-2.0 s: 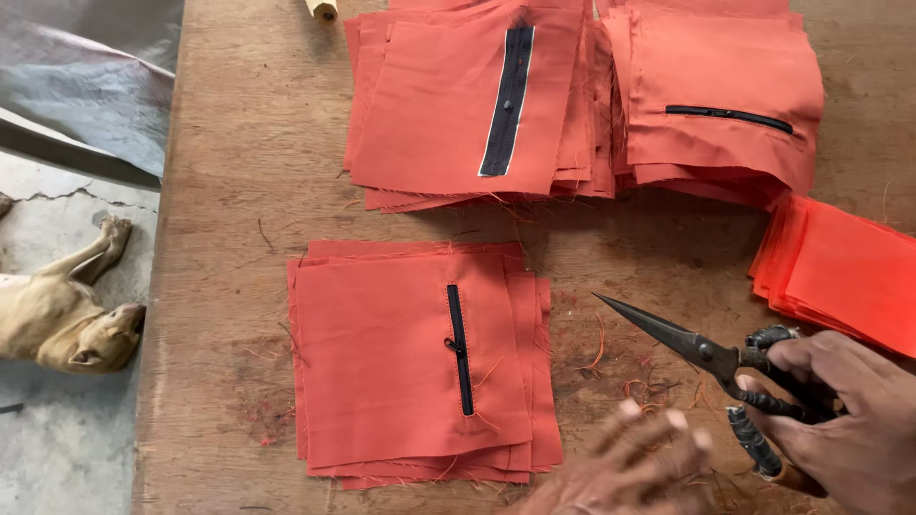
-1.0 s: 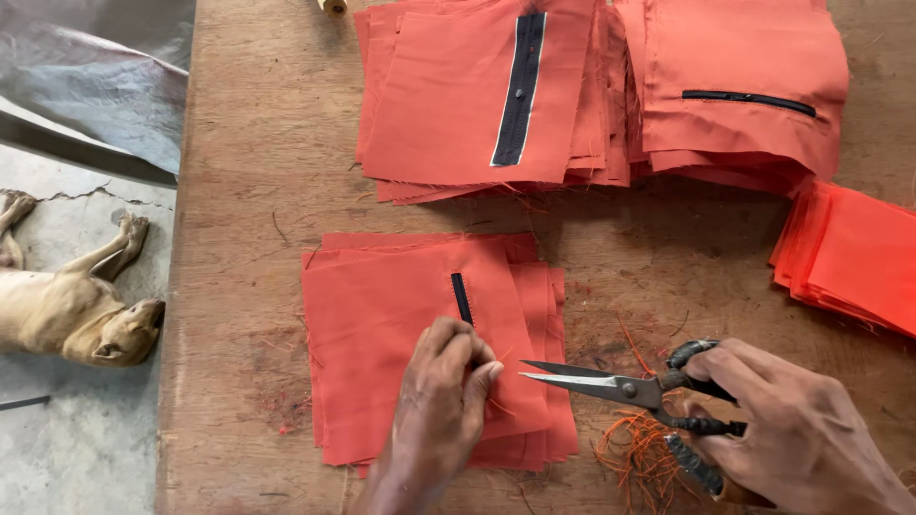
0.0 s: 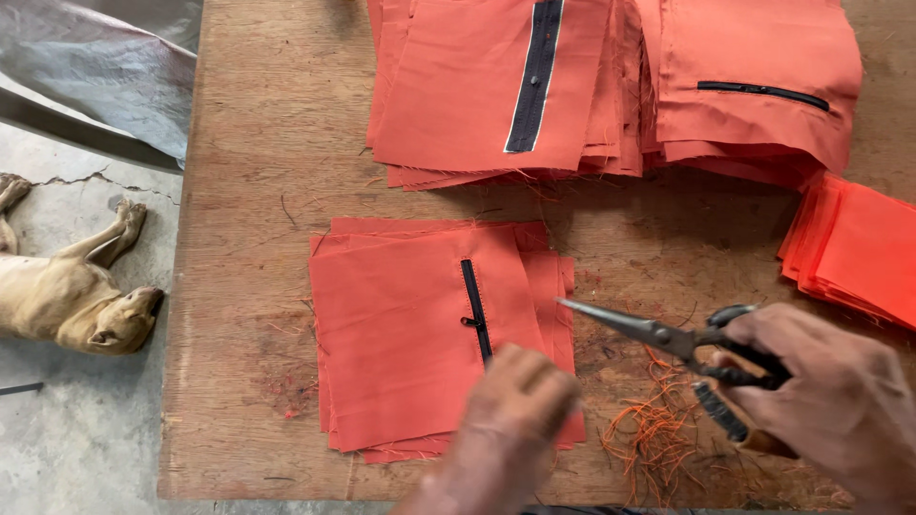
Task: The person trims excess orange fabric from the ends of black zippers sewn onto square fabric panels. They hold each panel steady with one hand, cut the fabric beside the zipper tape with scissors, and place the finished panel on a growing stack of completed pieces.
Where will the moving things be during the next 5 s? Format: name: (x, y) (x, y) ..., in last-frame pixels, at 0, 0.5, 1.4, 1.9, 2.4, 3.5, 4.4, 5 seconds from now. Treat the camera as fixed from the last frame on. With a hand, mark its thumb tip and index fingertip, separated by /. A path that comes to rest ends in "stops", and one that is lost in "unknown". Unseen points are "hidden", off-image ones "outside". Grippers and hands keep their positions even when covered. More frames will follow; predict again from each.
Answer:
black-handled metal scissors: (667, 338) (689, 332) (672, 350) (625, 383) (603, 394) (604, 385) (679, 344) (709, 347)
left hand: (565, 400)/(571, 396) (639, 429)/(627, 417) (517, 417)/(535, 375) (495, 374)/(489, 371) (504, 388)/(510, 353) (507, 367)/(496, 375) (532, 371)/(540, 374) (604, 392)/(617, 377)
right hand: (725, 369)/(736, 343) (732, 366)/(764, 330) (721, 383)/(745, 342) (691, 424)/(685, 360) (674, 427)/(657, 369) (680, 423)/(662, 362) (735, 379)/(746, 353) (758, 375)/(790, 351)

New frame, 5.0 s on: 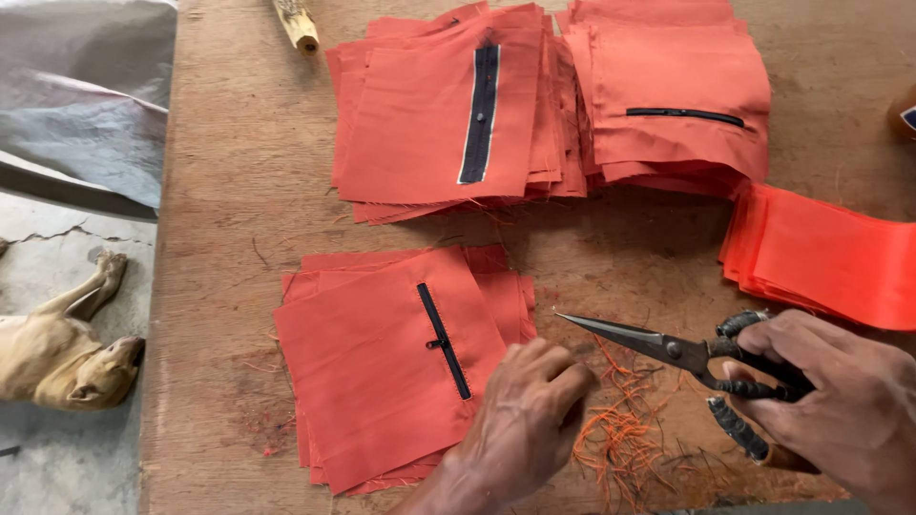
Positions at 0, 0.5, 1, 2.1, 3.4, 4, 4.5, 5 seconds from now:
black-handled metal scissors: (677, 351) (632, 357) (620, 347) (646, 335) (600, 336) (581, 323) (643, 307) (597, 328)
orange fabric panel with black zipper: (396, 365) (408, 367) (408, 372) (442, 375) (439, 380) (440, 380) (434, 371) (435, 368)
left hand: (580, 403)/(591, 387) (410, 290)/(404, 278) (412, 287)/(405, 270) (495, 458)/(509, 446) (483, 290)/(477, 293) (486, 284)/(477, 291) (488, 285)/(480, 295) (491, 276)/(483, 286)
right hand: (724, 374)/(751, 348) (683, 383)/(692, 343) (665, 378)/(678, 343) (694, 372)/(717, 338) (659, 378)/(653, 326) (640, 361)/(638, 315) (689, 349)/(710, 320) (652, 369)/(649, 322)

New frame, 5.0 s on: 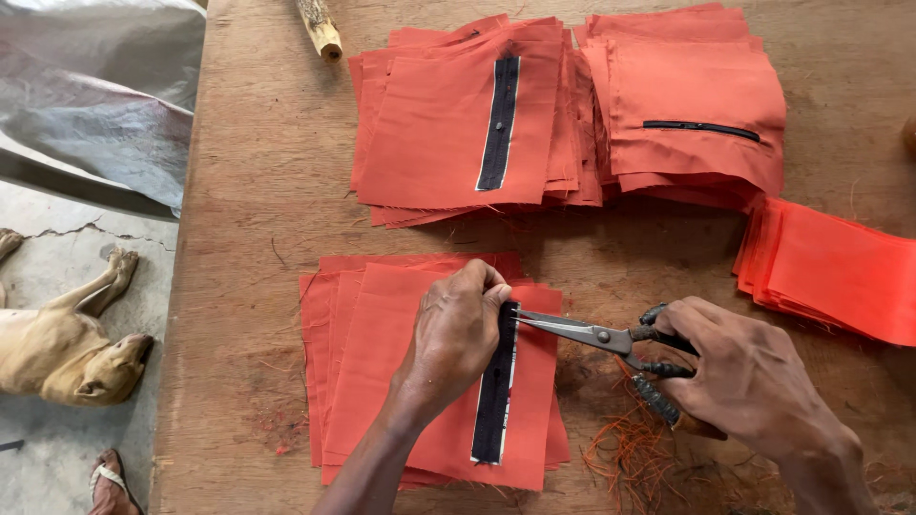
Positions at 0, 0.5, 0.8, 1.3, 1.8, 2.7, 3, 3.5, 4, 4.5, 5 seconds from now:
black-handled metal scissors: (607, 338) (625, 332) (700, 318) (695, 338) (617, 369) (606, 364) (596, 362) (607, 354) (589, 346) (670, 324) (685, 336)
orange fabric panel with black zipper: (447, 372) (444, 372) (444, 372) (444, 372) (444, 377) (433, 367) (431, 365) (434, 364) (436, 366) (427, 363) (427, 363)
left hand: (503, 282)/(496, 292) (498, 275)/(493, 283) (596, 363)/(621, 353) (606, 414)/(631, 409) (493, 368)/(489, 370) (483, 358)/(484, 354) (461, 358)/(477, 351) (485, 327)/(472, 330) (488, 323)/(474, 328) (563, 382)/(603, 360) (558, 374)/(618, 346)
right hand: (662, 380)/(659, 333) (675, 368)/(678, 330) (747, 375)/(770, 337) (739, 397)/(761, 348) (677, 415)/(676, 359) (670, 406)/(664, 352) (663, 402)/(655, 349) (672, 397)/(668, 343) (653, 374)/(645, 334) (722, 369)/(745, 328) (732, 375)/(763, 346)

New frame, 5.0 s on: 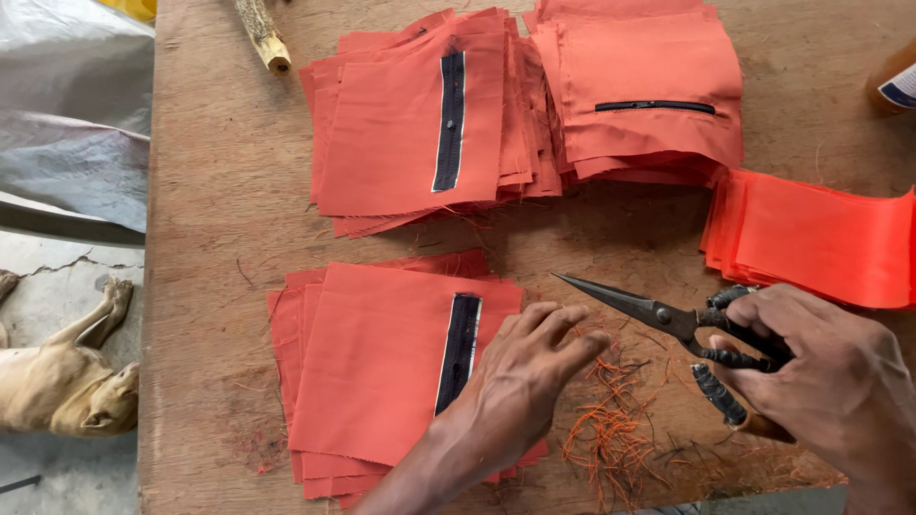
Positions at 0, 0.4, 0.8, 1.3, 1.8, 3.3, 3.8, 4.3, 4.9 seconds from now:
black-handled metal scissors: (667, 316) (648, 324) (634, 319) (649, 327) (656, 329) (616, 372) (584, 384) (603, 363) (655, 326)
orange fabric panel with black zipper: (404, 372) (418, 371) (414, 370) (407, 351) (413, 130) stops
left hand: (540, 367)/(596, 334) (464, 325)/(463, 277) (481, 336)/(469, 304) (450, 288)/(436, 275) (463, 26)/(458, 13) (468, 414)/(463, 390) (465, 381)/(462, 377) (481, 384)/(484, 380) (604, 438)/(616, 426)
right hand: (715, 352)/(744, 320) (707, 363)/(721, 318) (682, 349)/(702, 308) (685, 345)/(708, 314) (693, 348)/(720, 321) (676, 406)/(675, 352) (657, 409)/(639, 358) (664, 377)/(665, 348) (708, 351)/(720, 313)

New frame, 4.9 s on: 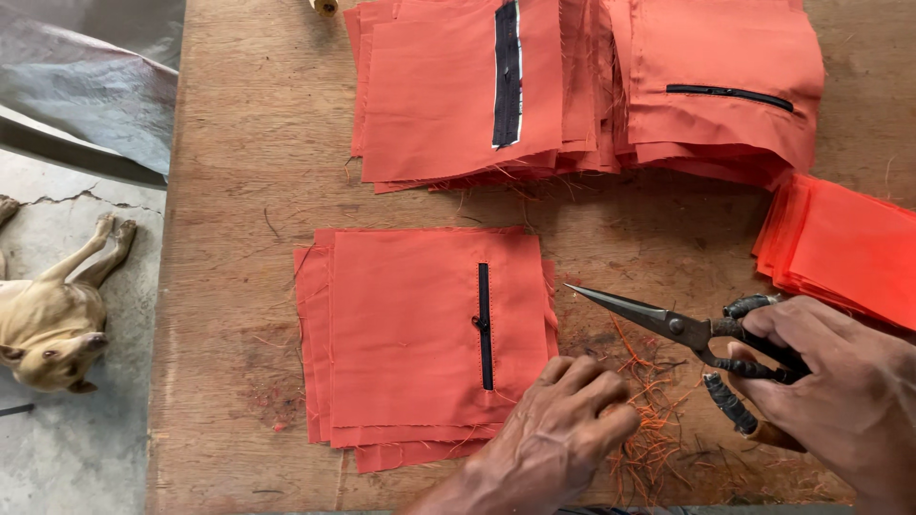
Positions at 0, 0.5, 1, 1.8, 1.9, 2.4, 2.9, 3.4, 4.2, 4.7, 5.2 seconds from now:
black-handled metal scissors: (680, 326) (656, 351) (614, 393) (628, 363) (635, 354) (636, 350) (653, 346) (689, 325) (661, 342) (625, 342) (633, 340)
orange fabric panel with black zipper: (438, 328) (439, 328) (438, 329) (443, 330) (457, 358) (471, 379) (474, 361) (452, 291) (454, 373) (446, 372) (455, 371)
left hand: (620, 432)/(634, 421) (497, 406)/(507, 406) (495, 374)/(489, 377) (513, 386)/(512, 379) (550, 440)/(567, 422) (507, 399)/(501, 379) (481, 324)/(462, 310) (493, 399)/(505, 363) (489, 321)/(504, 315) (492, 289)/(484, 290) (486, 293)/(495, 287)
right hand: (732, 358)/(750, 321) (716, 386)/(730, 344) (683, 428)/(675, 371) (690, 397)/(695, 366) (692, 389)/(704, 359) (696, 388)/(697, 354) (713, 388)/(723, 338) (747, 384)/(770, 340) (713, 390)/(732, 336) (687, 391)/(686, 334) (695, 390)/(700, 331)

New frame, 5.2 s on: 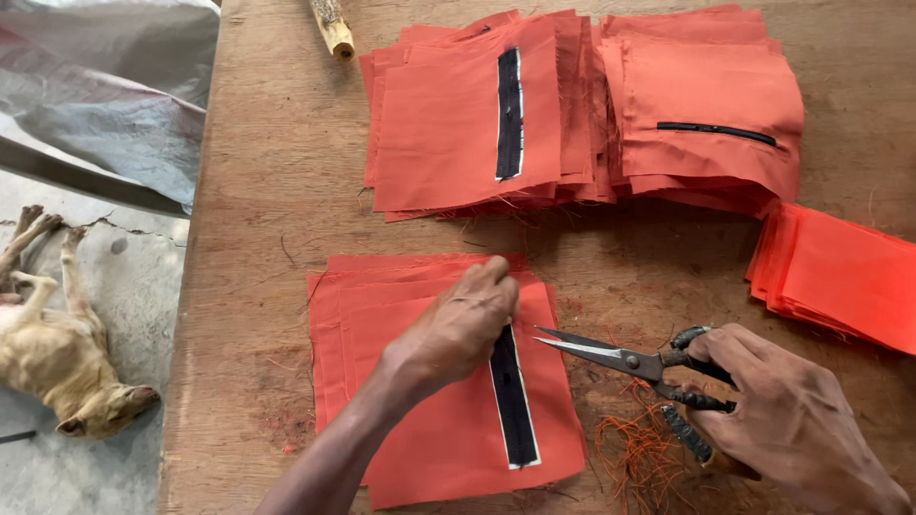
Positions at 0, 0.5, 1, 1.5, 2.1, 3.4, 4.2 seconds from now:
black-handled metal scissors: (635, 363) (609, 344) (593, 337) (689, 319) (679, 339) (641, 355) (606, 357)
left hand: (491, 317)/(499, 311) (505, 306)/(497, 301) (504, 301)/(497, 301) (605, 374)/(625, 361) (499, 377)/(512, 368) (502, 384)/(520, 372) (493, 312)/(488, 319)
right hand: (699, 414)/(702, 355) (659, 393)/(659, 348) (644, 362)/(649, 336) (743, 372)/(763, 329) (741, 390)/(758, 341) (695, 402)/(709, 348) (676, 405)/(668, 357)

